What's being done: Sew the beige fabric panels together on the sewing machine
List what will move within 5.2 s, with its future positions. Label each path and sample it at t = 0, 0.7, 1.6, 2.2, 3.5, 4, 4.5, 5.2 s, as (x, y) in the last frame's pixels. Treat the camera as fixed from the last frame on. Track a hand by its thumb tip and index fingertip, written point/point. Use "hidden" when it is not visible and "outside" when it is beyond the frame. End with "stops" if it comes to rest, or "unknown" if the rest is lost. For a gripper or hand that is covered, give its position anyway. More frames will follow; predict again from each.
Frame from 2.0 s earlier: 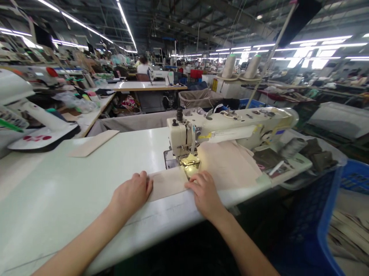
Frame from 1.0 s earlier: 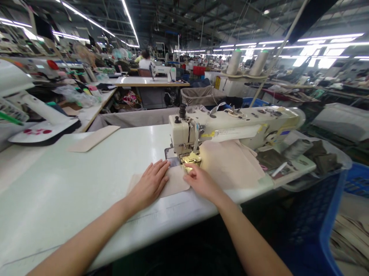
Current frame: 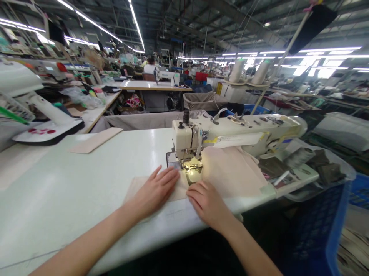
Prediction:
beige fabric panel: (159, 189) (157, 181) (158, 180) (158, 166) (178, 201) (177, 184) (178, 180) (157, 144)
left hand: (174, 187)/(181, 176) (182, 181)/(186, 173) (179, 190)/(185, 183) (179, 178)/(184, 176) (178, 197)/(186, 192) (179, 183)/(184, 180) (182, 195)/(186, 187) (178, 175)/(180, 177)
right hand: (189, 196)/(185, 197) (187, 190)/(183, 190) (187, 192)/(183, 189) (184, 179)/(180, 176) (186, 195)/(184, 193) (185, 182)/(183, 180) (205, 181)/(199, 180) (209, 188)/(212, 192)

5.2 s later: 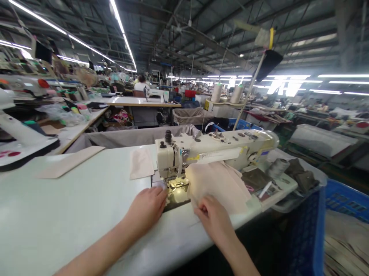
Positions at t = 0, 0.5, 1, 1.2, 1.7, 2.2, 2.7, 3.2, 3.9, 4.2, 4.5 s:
beige fabric panel: (216, 188) (215, 191) (217, 186) (216, 186) (179, 225) (148, 214) (152, 210) (152, 210) (152, 211) (149, 213) (142, 223)
left hand: (164, 196)/(166, 199) (175, 221)/(193, 210) (166, 235)/(174, 233) (164, 230)/(179, 220) (146, 254)/(162, 241) (123, 224)/(121, 234) (123, 217)/(120, 224) (123, 217)/(119, 225) (125, 217)/(119, 227) (124, 219)/(119, 228) (119, 219)/(110, 229)
right hand: (198, 208)/(200, 213) (173, 231)/(173, 239) (199, 207)/(201, 216) (206, 200)/(204, 212) outside/(159, 241) (175, 212)/(173, 200) (176, 208)/(174, 209) (174, 207)/(169, 206) (175, 204)/(170, 206) (174, 206)/(172, 212) (174, 210)/(170, 214)

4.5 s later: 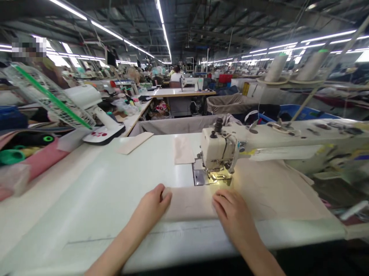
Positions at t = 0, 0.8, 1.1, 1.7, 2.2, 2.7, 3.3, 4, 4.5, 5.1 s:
beige fabric panel: (190, 203) (194, 200) (198, 184) (200, 175) (199, 175) (199, 168) (196, 158) (194, 156) (184, 165) (181, 193)
left hand: (168, 193)/(163, 199) (170, 197)/(176, 198) (196, 175)/(195, 168) (203, 167)/(205, 163) (202, 166)/(205, 161) (208, 196)/(213, 195) (204, 181)/(210, 178) (202, 181)/(208, 174) (201, 190)/(205, 182) (207, 208)/(216, 202)
right hand: (217, 199)/(212, 201) (216, 201)/(213, 198) (209, 206)/(211, 200) (205, 201)/(208, 193) (207, 199)/(208, 193) (208, 200)/(208, 189) (208, 195)/(208, 186) (208, 198)/(207, 187) (209, 197)/(209, 187) (213, 204)/(212, 199)

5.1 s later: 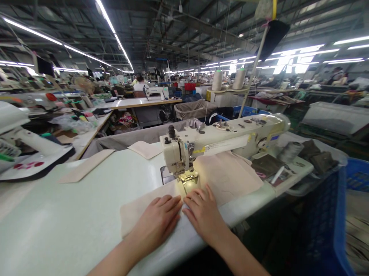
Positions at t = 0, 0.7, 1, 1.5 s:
beige fabric panel: (150, 209) (149, 190) (147, 190) (163, 173)
left hand: (178, 215)/(187, 206) (174, 190)/(178, 185) (174, 189)/(179, 183) (166, 183)/(178, 183)
right hand: (184, 209)/(182, 204) (179, 192)/(179, 188) (178, 203)/(178, 197) (181, 201)/(178, 197)

